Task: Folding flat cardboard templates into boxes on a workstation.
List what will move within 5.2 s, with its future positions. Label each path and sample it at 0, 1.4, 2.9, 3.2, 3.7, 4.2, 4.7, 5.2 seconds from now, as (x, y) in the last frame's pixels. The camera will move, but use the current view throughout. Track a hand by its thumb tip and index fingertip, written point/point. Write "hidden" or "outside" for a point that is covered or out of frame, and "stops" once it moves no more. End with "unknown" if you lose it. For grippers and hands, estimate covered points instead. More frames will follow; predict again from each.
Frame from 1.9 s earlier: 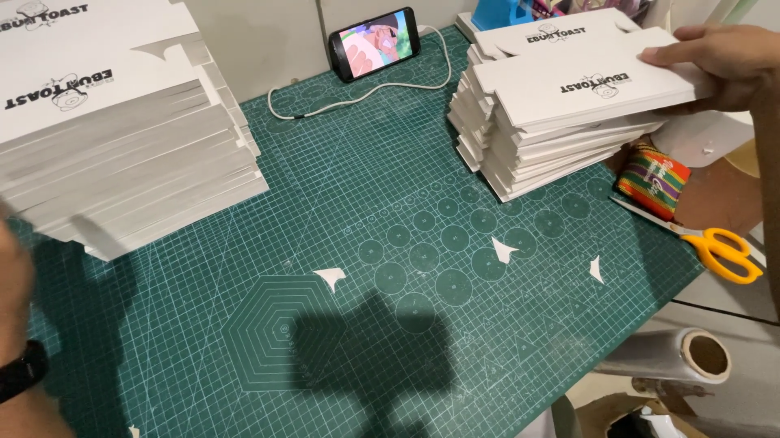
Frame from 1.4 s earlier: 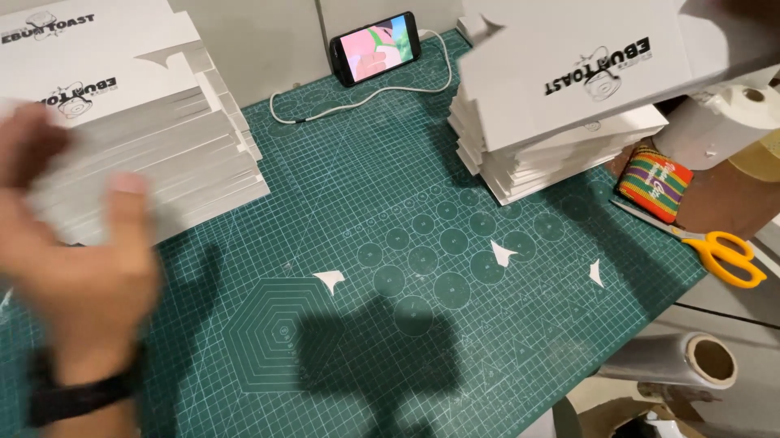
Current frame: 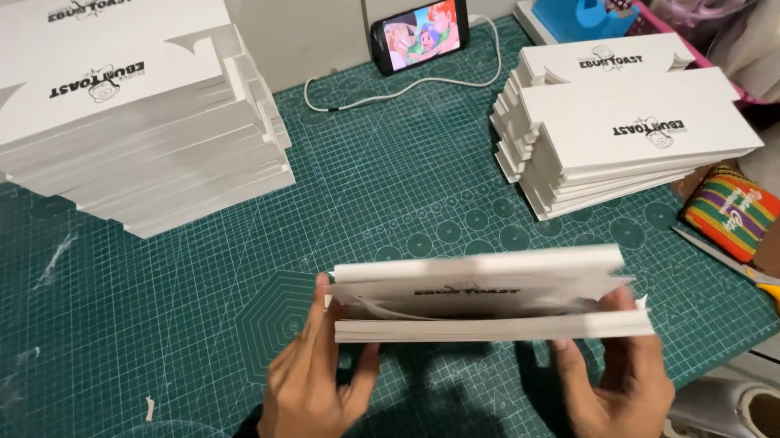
thick bundle of white printed cardboard templates: (485, 298) (488, 308) (502, 336) (492, 325) (493, 314) (490, 316) (490, 310) (493, 306)
left hand: (373, 339)/(330, 297) (401, 320)/(404, 254) (462, 419)/(481, 302) (408, 376)/(386, 281) (391, 339)/(398, 298) (390, 330)/(398, 293) (392, 328)/(401, 289) (393, 330)/(405, 288)
right hand: (561, 339)/(623, 292) (564, 333)/(588, 298) (562, 348)/(629, 288) (563, 346)/(627, 289) (686, 245)/(707, 196) (710, 179)/(699, 56) (641, 188)/(606, 94) (583, 182)/(549, 133)

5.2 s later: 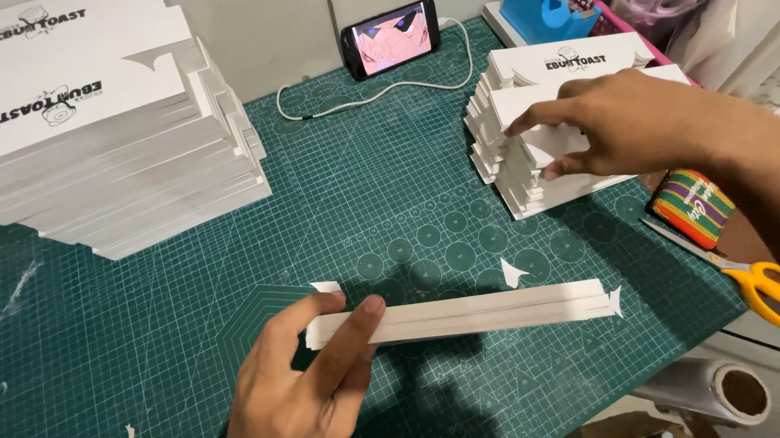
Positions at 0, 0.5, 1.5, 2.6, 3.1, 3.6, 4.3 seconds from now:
thick bundle of white printed cardboard templates: (461, 314) (455, 318) (409, 266) (457, 297) (465, 330) (463, 322) (471, 317)
thin bundle of white printed cardboard templates: (579, 100) (580, 49) (447, 368) (463, 377) (478, 360) (462, 359) hidden
left hand: (365, 344)/(371, 303) (361, 343)/(366, 301) (337, 294)/(352, 228) (378, 365)/(367, 291) (377, 380)/(371, 326) (380, 376)/(309, 349) (355, 373)/(302, 326)
right hand: (548, 181)/(513, 134) (635, 128)/(605, 87) outside/(360, 437) (543, 334)/(605, 271) (547, 335)/(581, 280) (536, 337)/(606, 263) (541, 326)/(571, 284)

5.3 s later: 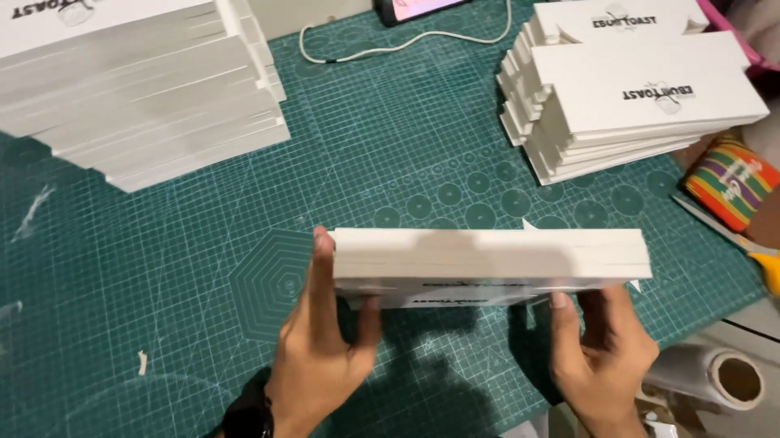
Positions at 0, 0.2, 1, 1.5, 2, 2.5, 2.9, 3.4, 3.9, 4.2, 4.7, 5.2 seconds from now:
thick bundle of white printed cardboard templates: (490, 264) (488, 266) (494, 295) outside outside outside outside outside outside outside outside outside
left hand: (373, 307)/(316, 247) (364, 301)/(330, 253) (356, 246)/(377, 267) outside outside outside outside outside outside outside outside outside
right hand: (563, 297)/(587, 264) (599, 297)/(635, 240) (607, 306)/(608, 253) outside outside outside outside outside outside outside outside outside

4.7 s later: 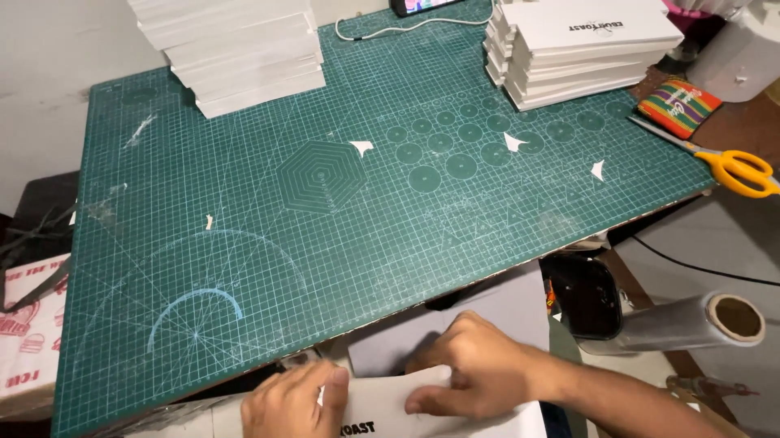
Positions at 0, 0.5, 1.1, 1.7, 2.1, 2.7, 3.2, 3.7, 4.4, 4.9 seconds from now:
thick bundle of white printed cardboard templates: (384, 408) (385, 401) (381, 406) (395, 419) (389, 421) (401, 421) outside outside outside outside
left hand: (340, 373)/(329, 399) (333, 372)/(312, 409) (325, 366)/(328, 370) (379, 367)/(357, 398) (362, 367)/(358, 386) (315, 382)/(346, 389) (304, 384)/(344, 398) stops
right hand: (408, 408)/(422, 393) (413, 410)/(408, 390) (402, 403)/(409, 392) (393, 405)/(393, 378) (388, 408)/(386, 370) (457, 406)/(412, 355) (442, 420)/(409, 381) (441, 415)/(409, 381) (446, 430)/(440, 382) (442, 421)/(435, 379)

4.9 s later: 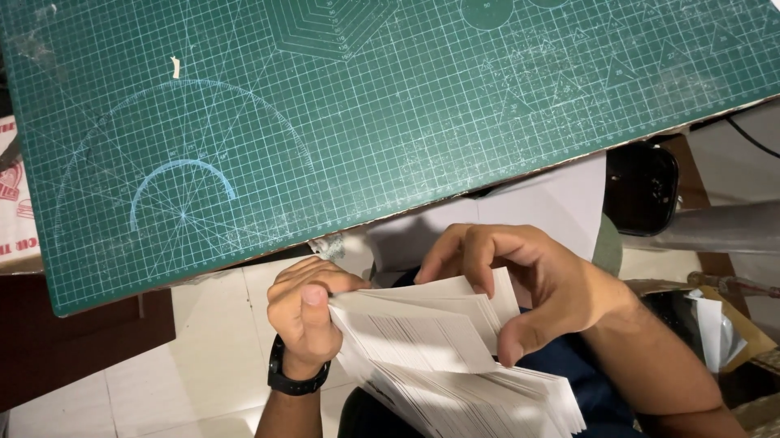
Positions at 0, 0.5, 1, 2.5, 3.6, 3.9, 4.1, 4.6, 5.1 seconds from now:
thick bundle of white printed cardboard templates: (436, 361) (437, 361) (438, 362) (446, 331) (454, 356) (457, 349) stops
left hand: (314, 287)/(365, 295) (318, 286)/(366, 294) (318, 288)/(367, 293) (348, 327)/(390, 276) (346, 334)/(382, 284) (352, 328)/(387, 279) (354, 329)/(390, 280) (354, 331)/(388, 282) (360, 332)/(390, 283)
right hand: (496, 347)/(488, 291) (491, 360)/(495, 302) (489, 335)/(488, 291) (539, 367)/(508, 294) (499, 337)/(501, 281) (510, 355)/(500, 294) (504, 358)/(498, 291) (494, 313)/(482, 266) (505, 356)/(492, 295)

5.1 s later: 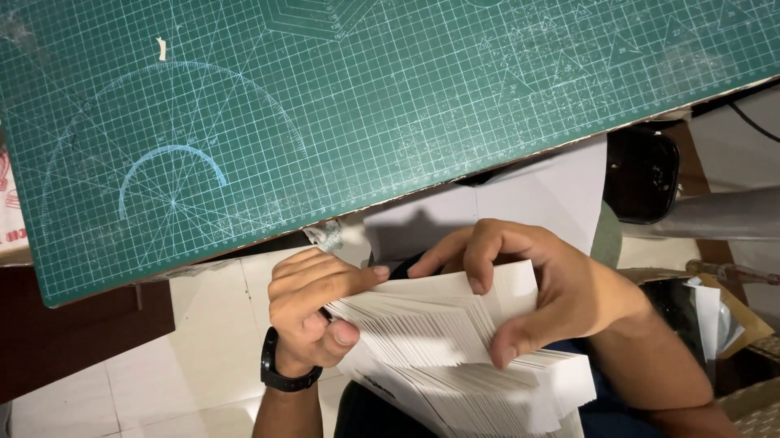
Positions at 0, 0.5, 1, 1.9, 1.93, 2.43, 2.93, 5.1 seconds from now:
right hand: (496, 356)/(484, 292) (485, 323)/(477, 279) (492, 350)/(482, 283) (484, 346)/(489, 283) (485, 344)/(489, 282) (482, 312)/(471, 288) (476, 340)/(480, 285) outside

